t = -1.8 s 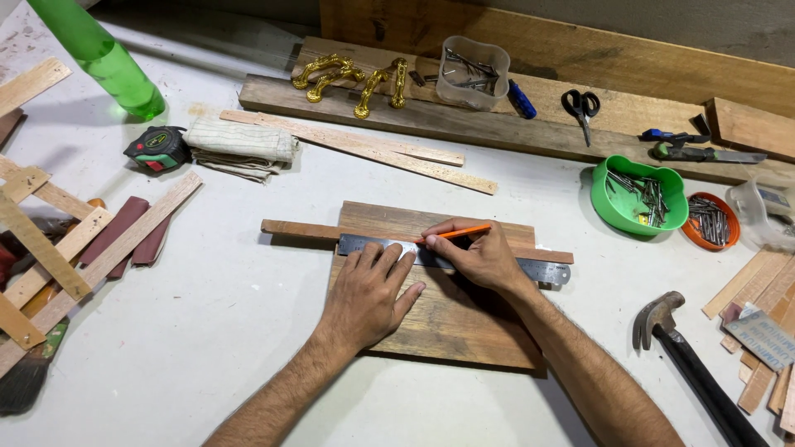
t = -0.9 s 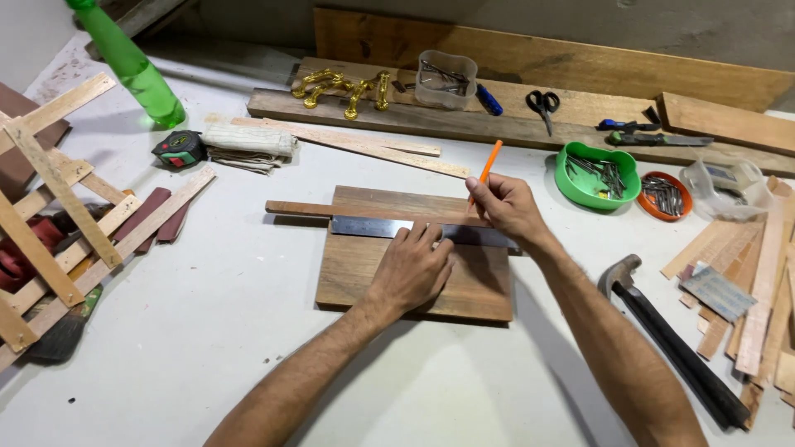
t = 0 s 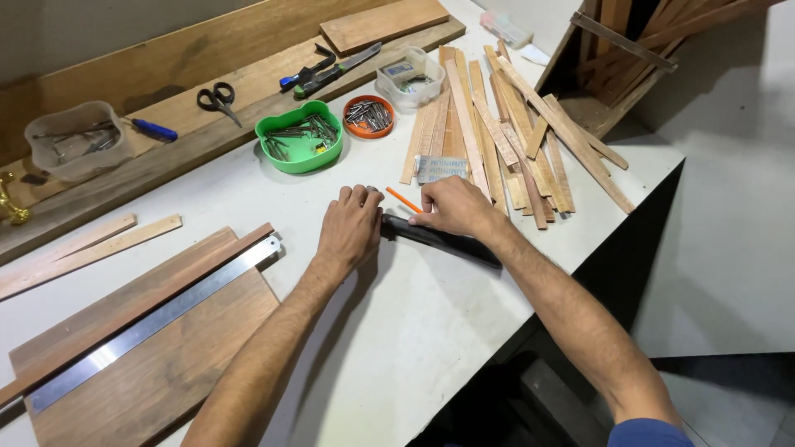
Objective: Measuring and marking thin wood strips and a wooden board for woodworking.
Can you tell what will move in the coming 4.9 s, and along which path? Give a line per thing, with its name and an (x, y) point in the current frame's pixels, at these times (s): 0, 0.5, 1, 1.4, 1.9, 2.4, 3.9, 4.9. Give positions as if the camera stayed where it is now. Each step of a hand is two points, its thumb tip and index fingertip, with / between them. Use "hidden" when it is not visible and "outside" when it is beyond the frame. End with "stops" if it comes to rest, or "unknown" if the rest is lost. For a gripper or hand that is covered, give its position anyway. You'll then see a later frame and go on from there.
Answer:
orange pencil: (412, 206) (423, 198) (434, 190) stops
steel ruler: (159, 318) (159, 318) (181, 306) (182, 321) (204, 335) (238, 310) (245, 257) (316, 149)
reddish-brown wood strip: (130, 317) (130, 317) (130, 317) (130, 317) (130, 317) (130, 317) (102, 329) (120, 318)
left hand: (379, 212)/(377, 200) (314, 215)/(317, 203) (160, 321)/(138, 311) (119, 391)/(100, 398) (168, 380)/(144, 388) (191, 350)/(173, 356) (145, 328)/(115, 319) (266, 228)/(237, 191)
right hand: (413, 225)/(435, 212) (354, 229)/(376, 220) (222, 296)/(217, 277) (235, 316)/(230, 302) (268, 318)/(259, 294) (301, 295)/(314, 262) (266, 231)/(277, 226) (339, 208)/(343, 180)

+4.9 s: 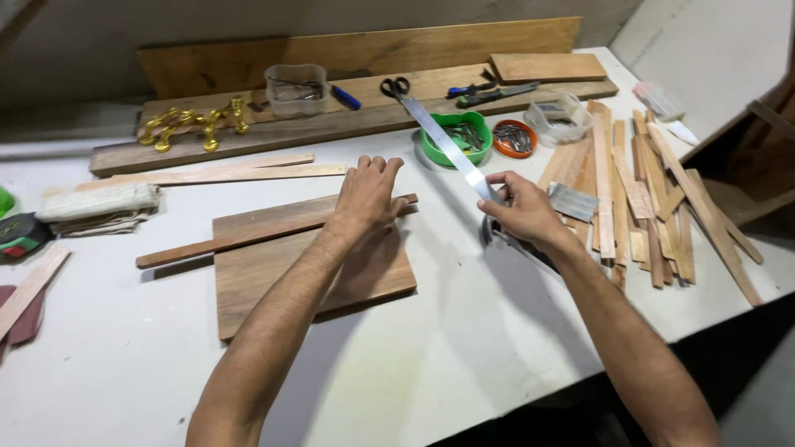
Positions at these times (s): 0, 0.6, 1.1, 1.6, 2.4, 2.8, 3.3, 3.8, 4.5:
steel ruler: (455, 154) (423, 204) (430, 188) (430, 188) (430, 188) (430, 188) (430, 188) (435, 211) (434, 212)
reddish-brown wood strip: (281, 230) (281, 230) (279, 235) (267, 244) (183, 153) (196, 160) (202, 161) stops
left hand: (406, 202)/(396, 164) (427, 219)/(419, 191) (340, 236)/(326, 210) (197, 273)/(205, 254) (121, 166)/(133, 149) (130, 164)/(135, 150) (211, 149)/(210, 135) (383, 181)/(378, 171) (416, 208)/(422, 188)
right hand: (479, 205)/(487, 184) (443, 244)/(453, 218) (385, 237)/(381, 208) (348, 219)/(343, 212) (278, 141)/(275, 131) (289, 147)/(289, 136) (381, 138)/(383, 126) (452, 235)/(468, 229) (457, 247)/(468, 223)

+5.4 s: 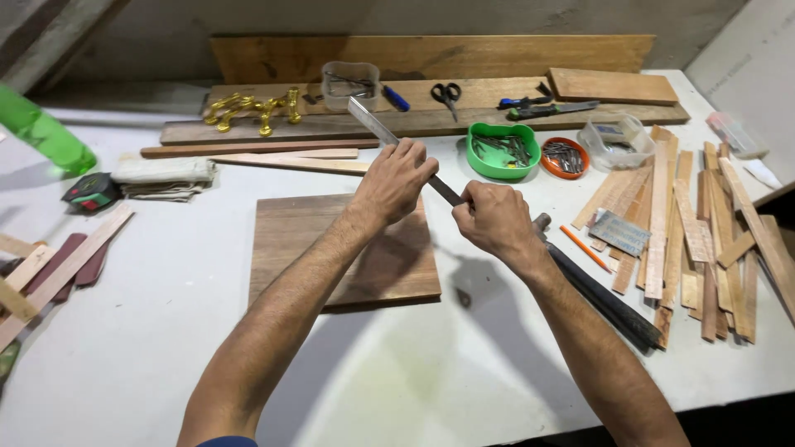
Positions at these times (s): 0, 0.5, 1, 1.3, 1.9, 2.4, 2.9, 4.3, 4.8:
steel ruler: (429, 176) (230, 205) (173, 286) (167, 294) (133, 306) stops
thin pale wood strip: (283, 164) (283, 164) (283, 164) (283, 164) (283, 164) (283, 164) (290, 154) (322, 165) (333, 226)
thin pale pinkish wood strip: (257, 155) (257, 155) (257, 155) (257, 155) (257, 155) (257, 155) (257, 155) (311, 169) (323, 222)
left hand: (417, 174)/(425, 172) (185, 179)/(152, 148) (134, 257)/(118, 239) (132, 263)/(112, 253) (219, 200)/(203, 187) (298, 185)/(285, 170) (290, 170)/(280, 151) (312, 179)/(308, 155) (318, 244)/(307, 222)
right hand: (465, 205)/(469, 204) (232, 245)/(238, 249) (149, 265)/(152, 263) (143, 263)/(157, 260) (251, 222)/(256, 217) (351, 180)/(357, 176) (327, 166)/(329, 148) (406, 182)/(410, 174) (422, 224)/(420, 201)

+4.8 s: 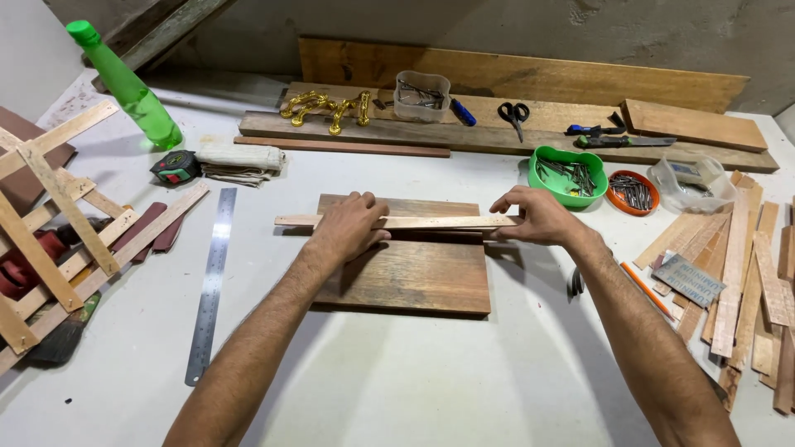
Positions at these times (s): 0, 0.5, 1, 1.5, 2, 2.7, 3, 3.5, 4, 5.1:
reddish-brown wood strip: (342, 147) (342, 147) (342, 147) (342, 147) (342, 147) (342, 147) (342, 147) (342, 147) (321, 135) (286, 139)
thin pale wood strip: (404, 226) (421, 262) (399, 263) (413, 263) (436, 263) stops
thin pale pinkish wood strip: (397, 221) (396, 220) (382, 221) (384, 219) (405, 203) (473, 233) (475, 235) stops
rectangular wooden board: (399, 253) (399, 253) (399, 253) (396, 250) (400, 236) (447, 241) stops
left hand: (389, 241)/(381, 219) (378, 256)/(359, 240) (333, 241)/(305, 247) (382, 320)/(363, 264) (361, 277)/(336, 261) (386, 238)/(377, 220) (388, 219)/(382, 201) (385, 173)/(382, 141) (373, 159)/(367, 139) (409, 173)/(395, 147)
right hand: (494, 236)/(494, 213) (484, 262)/(484, 251) (440, 253)/(443, 238) (420, 228)/(431, 192) (436, 221)/(451, 201) (488, 237)/(512, 257) (488, 237)/(517, 250) (435, 126)/(438, 149) (411, 115)/(419, 130) (484, 145)/(484, 154)

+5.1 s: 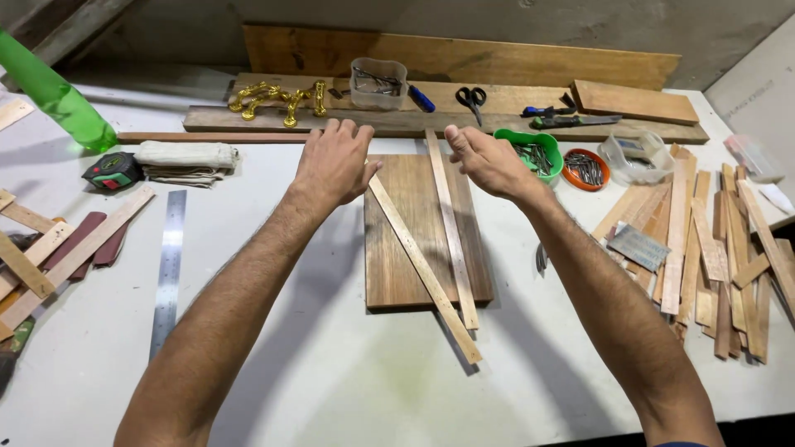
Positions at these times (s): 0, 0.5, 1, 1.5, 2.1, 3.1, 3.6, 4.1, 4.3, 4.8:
thin pale wood strip: (421, 264) (412, 252) (417, 247) (394, 242) (379, 231) (379, 232) (377, 230) (378, 232) (376, 233) (367, 214)
left hand: (377, 165)/(360, 139) (396, 234)/(358, 202) (393, 224)/(360, 201) (379, 216)/(373, 186) (368, 211)/(366, 181) (367, 210)/(363, 180) (366, 210)/(364, 180) (366, 212)/(362, 182) (365, 213)/(361, 183) (349, 193)/(345, 169)
right hand: (451, 133)/(451, 142) (456, 239)/(477, 208) (454, 225)/(473, 195) (384, 241)/(392, 213) (383, 227)/(389, 183) (383, 229)/(384, 184) (380, 227)/(382, 184) (380, 230)/(381, 185) (380, 231)/(381, 186) (389, 213)/(400, 172)

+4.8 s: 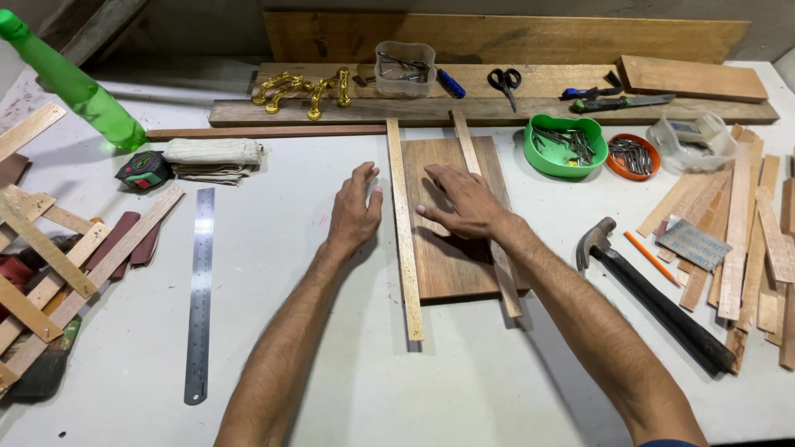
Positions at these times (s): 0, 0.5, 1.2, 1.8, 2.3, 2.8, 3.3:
small metal nail: hidden hidden hidden hidden (631, 149) (670, 140) (675, 174)
left hand: (377, 191)/(372, 165) (464, 161)/(466, 134) (609, 156)/(609, 146) (600, 144)/(613, 133) (599, 144)/(612, 134) (652, 140)/(655, 145) (672, 182)/(665, 186)
right hand: (419, 211)/(429, 167) (510, 230)/(530, 192) (672, 184)/(675, 179) (622, 158)/(620, 156) (636, 149)/(634, 151) (693, 137)/(687, 139) (694, 173)/(683, 172)

